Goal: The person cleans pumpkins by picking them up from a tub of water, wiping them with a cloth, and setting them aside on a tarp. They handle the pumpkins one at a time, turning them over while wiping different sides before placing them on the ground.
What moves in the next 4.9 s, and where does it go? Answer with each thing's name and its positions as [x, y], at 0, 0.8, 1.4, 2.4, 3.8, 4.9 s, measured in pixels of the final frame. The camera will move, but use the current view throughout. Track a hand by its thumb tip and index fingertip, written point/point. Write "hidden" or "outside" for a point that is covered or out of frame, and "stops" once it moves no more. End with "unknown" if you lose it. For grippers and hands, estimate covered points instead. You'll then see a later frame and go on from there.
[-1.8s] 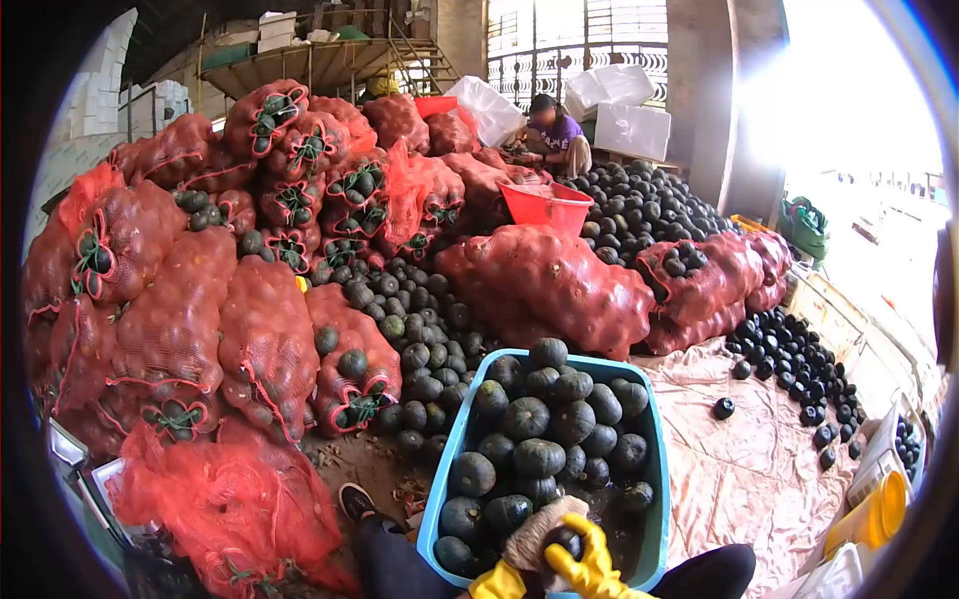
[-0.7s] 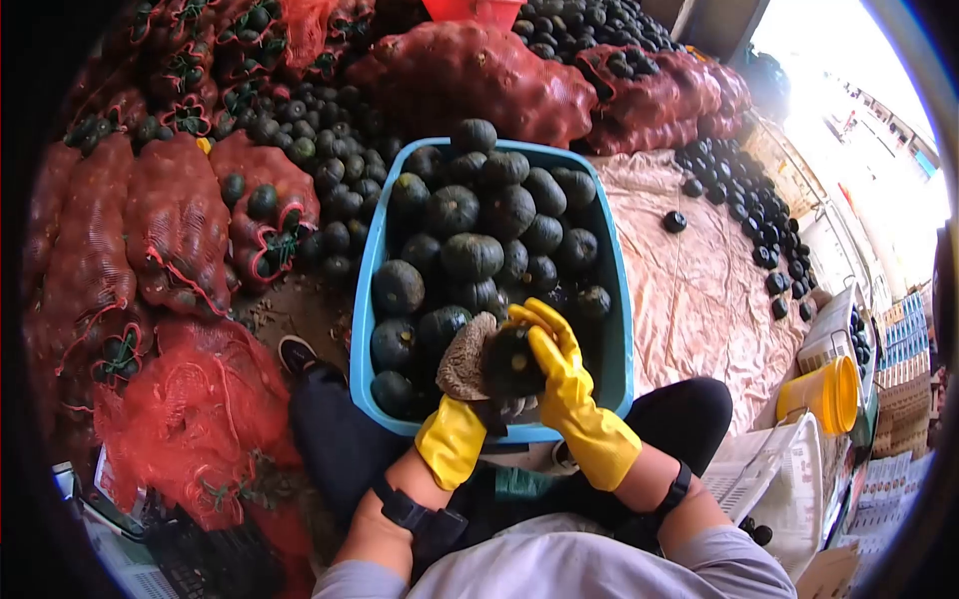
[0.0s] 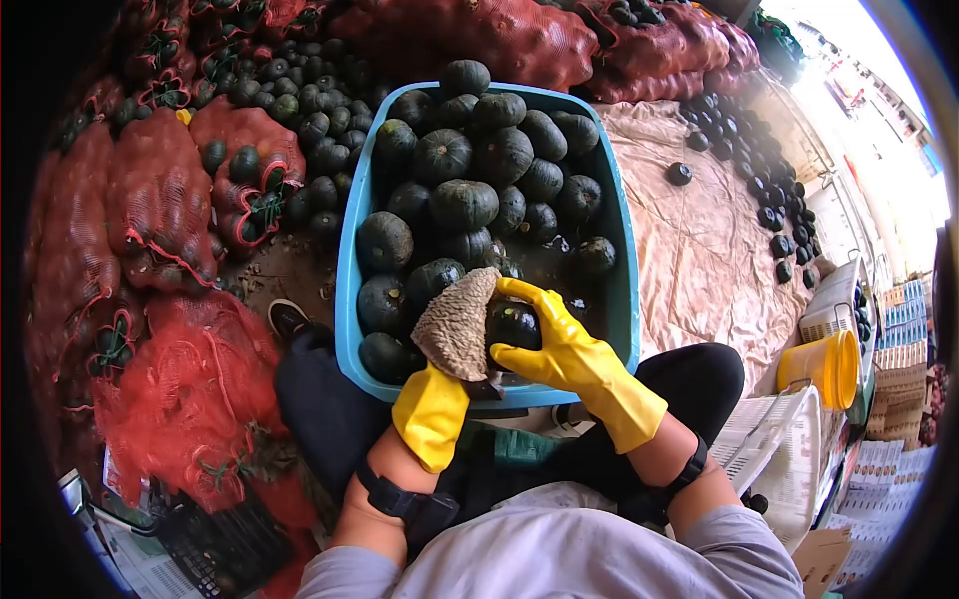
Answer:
beige cloth: [456, 322] [445, 322] [435, 314] [443, 320] [518, 343] [516, 334]
dark green pumpkin: [509, 329] [503, 326] [491, 312] [495, 316] hidden hidden
left hand: [520, 336]/[491, 278] [515, 325]/[492, 280] [506, 300]/[494, 284] [510, 311]/[489, 273] [549, 337]/[550, 321] [544, 337]/[539, 326]
right hand: [498, 347]/[506, 287] [501, 353]/[504, 298] [491, 353]/[506, 260] [494, 327]/[506, 281] [817, 316]/[799, 287] [538, 369]/[532, 344]

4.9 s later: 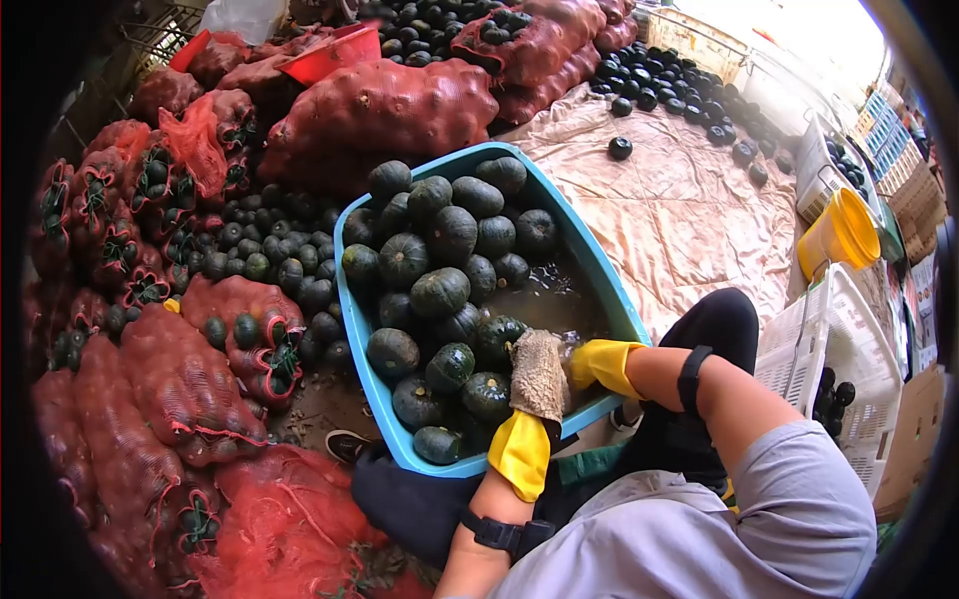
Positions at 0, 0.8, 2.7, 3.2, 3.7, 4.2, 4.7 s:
beige cloth: [538, 374] [503, 387] [459, 394] [457, 398] [473, 398] [471, 399] [483, 388]
dark green pumpkin: [571, 364] [515, 328] [502, 383] [494, 374] [494, 358] [518, 359] [525, 367]
left hand: [563, 365]/[555, 358] [496, 371]/[519, 341] [513, 376]/[486, 348] [512, 370]/[470, 345] [498, 361]/[473, 341] [497, 368]/[483, 347] [512, 363]/[516, 355]
right hand: [575, 392]/[561, 372] [500, 336]/[507, 301] [504, 408]/[485, 351] [495, 371]/[488, 346] [497, 346]/[491, 321] [531, 320]/[500, 337] [523, 362]/[515, 333]

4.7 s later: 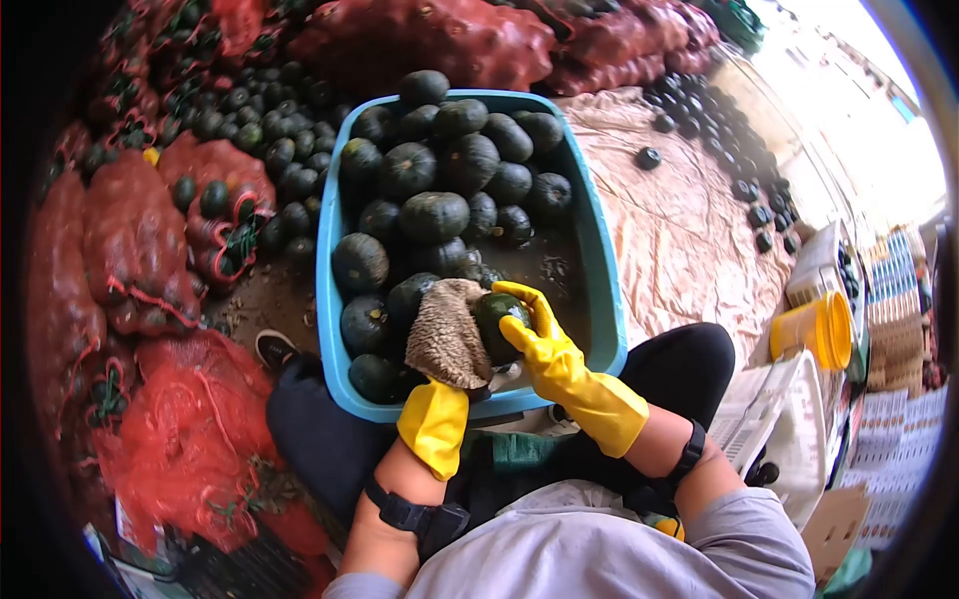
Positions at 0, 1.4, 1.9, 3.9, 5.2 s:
beige cloth: [448, 332] [461, 333] [486, 348] [428, 331] [438, 337]
dark green pumpkin: hidden [503, 330] [522, 288] [477, 328] [523, 328]
left hand: [489, 316]/[494, 310] [527, 314]/[522, 285] [517, 311]/[530, 293] [506, 331]/[479, 286] [508, 316]/[495, 278]
right hand: [507, 319]/[504, 286] [488, 347]/[496, 286] [497, 305]/[523, 256] [481, 372]/[479, 311] [558, 284]/[494, 295]

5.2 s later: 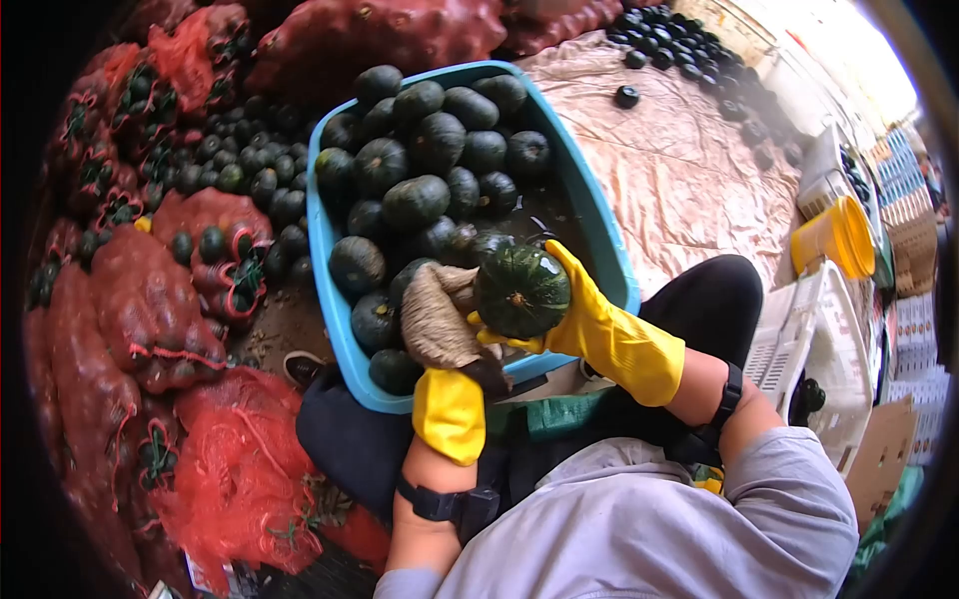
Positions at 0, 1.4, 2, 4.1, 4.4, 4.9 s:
beige cloth: [437, 317] [463, 301] [466, 307] [453, 320] [457, 313] [451, 302]
dark green pumpkin: hidden [504, 300] [499, 279] [679, 76] hidden hidden
dark green pumpkin: hidden hidden hidden [547, 284] [530, 288] [494, 306]
left hand: [501, 281]/[481, 247] [530, 277]/[527, 254] [526, 282]/[504, 240] [431, 282]/[457, 280] [499, 299]/[491, 269] [501, 275]/[496, 258]
right hand: [547, 238]/[485, 264] [486, 319]/[478, 267] [492, 268]/[477, 242] [591, 188]/[593, 154] [537, 329]/[534, 303] [506, 343]/[486, 267]

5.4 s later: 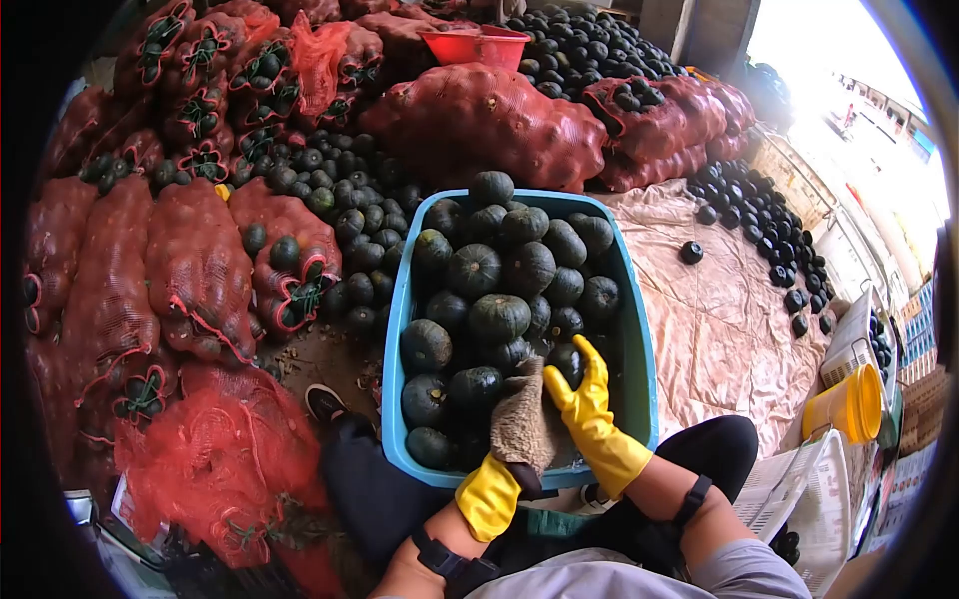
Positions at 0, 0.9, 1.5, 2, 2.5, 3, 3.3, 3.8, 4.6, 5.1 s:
beige cloth: [523, 419] [479, 413] [493, 421] [480, 416] [485, 421] [531, 426] [529, 430] [496, 410] [489, 405] [484, 407]
dark green pumpkin: [566, 367] [524, 419] [529, 400] [555, 398] hidden hidden hidden hidden hidden hidden
dark green pumpkin: hidden hidden hidden [561, 444] [540, 445] [570, 371] [566, 375] [535, 412] [528, 415] [524, 410]
left hand: [568, 411]/[549, 363] [536, 443]/[514, 382] [520, 395]/[517, 371] [544, 415]/[522, 380] [521, 434]/[509, 388] [584, 409]/[580, 388] [560, 401]/[559, 380] [516, 376]/[540, 370] [547, 424]/[532, 385] [535, 395]/[535, 383]
right hand: [548, 373]/[581, 339] [534, 425]/[534, 381] [535, 412]/[544, 375] [564, 396]/[570, 370] [536, 467]/[548, 442] [542, 377]/[563, 350] [549, 369]/[569, 348] [550, 379]/[544, 358] [523, 432]/[534, 380] [521, 416]/[533, 373]

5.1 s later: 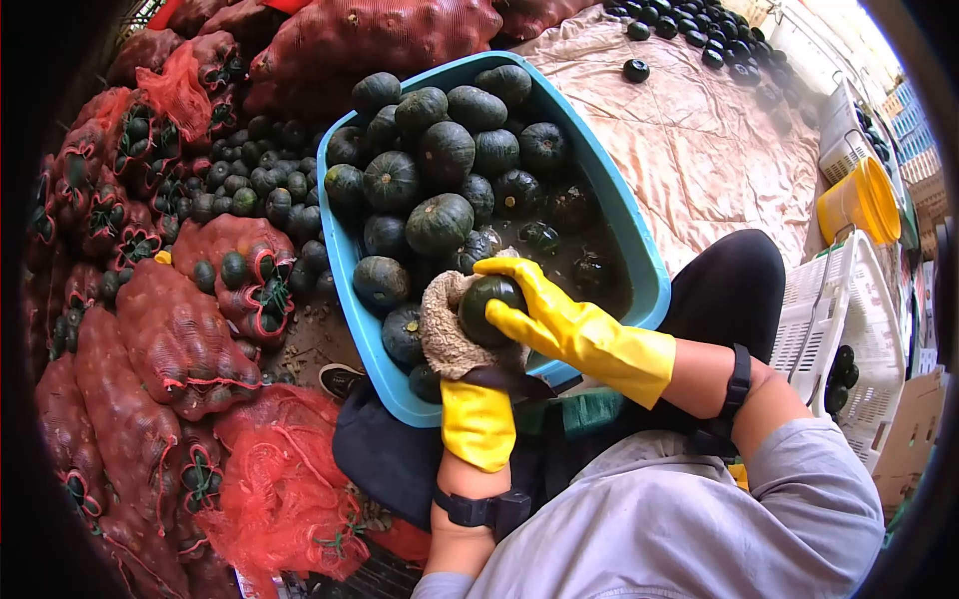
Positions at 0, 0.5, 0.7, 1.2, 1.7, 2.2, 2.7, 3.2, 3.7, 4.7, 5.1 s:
beige cloth: [450, 325] [475, 325] [463, 323] [493, 313] [493, 309] [489, 305] [506, 311] [477, 307] [473, 316] [461, 329] [471, 329]
dark green pumpkin: [493, 310] [516, 325] [537, 296] [901, 253] hidden hidden hidden hidden hidden hidden hidden
dark green pumpkin: hidden hidden hidden hidden hidden [566, 276] [539, 284] [519, 317] [512, 306] [503, 293] [509, 287]
left hand: [500, 287]/[495, 274] [518, 299]/[502, 278] [527, 286]/[519, 265] [512, 283]/[509, 266] [521, 300]/[517, 292] [520, 280]/[508, 277] [531, 283]/[511, 273] [496, 271]/[504, 255] [522, 287]/[506, 254] [542, 325]/[482, 269] [536, 311]/[494, 266]
right hand: [492, 318]/[485, 264] [513, 340]/[503, 300] [541, 244]/[490, 281] [907, 283]/[902, 210] [576, 295]/[561, 258] [557, 286]/[568, 249] [517, 255]/[517, 235] [501, 314]/[489, 269] [484, 306]/[474, 275] [507, 292]/[501, 258] [511, 310]/[504, 256]

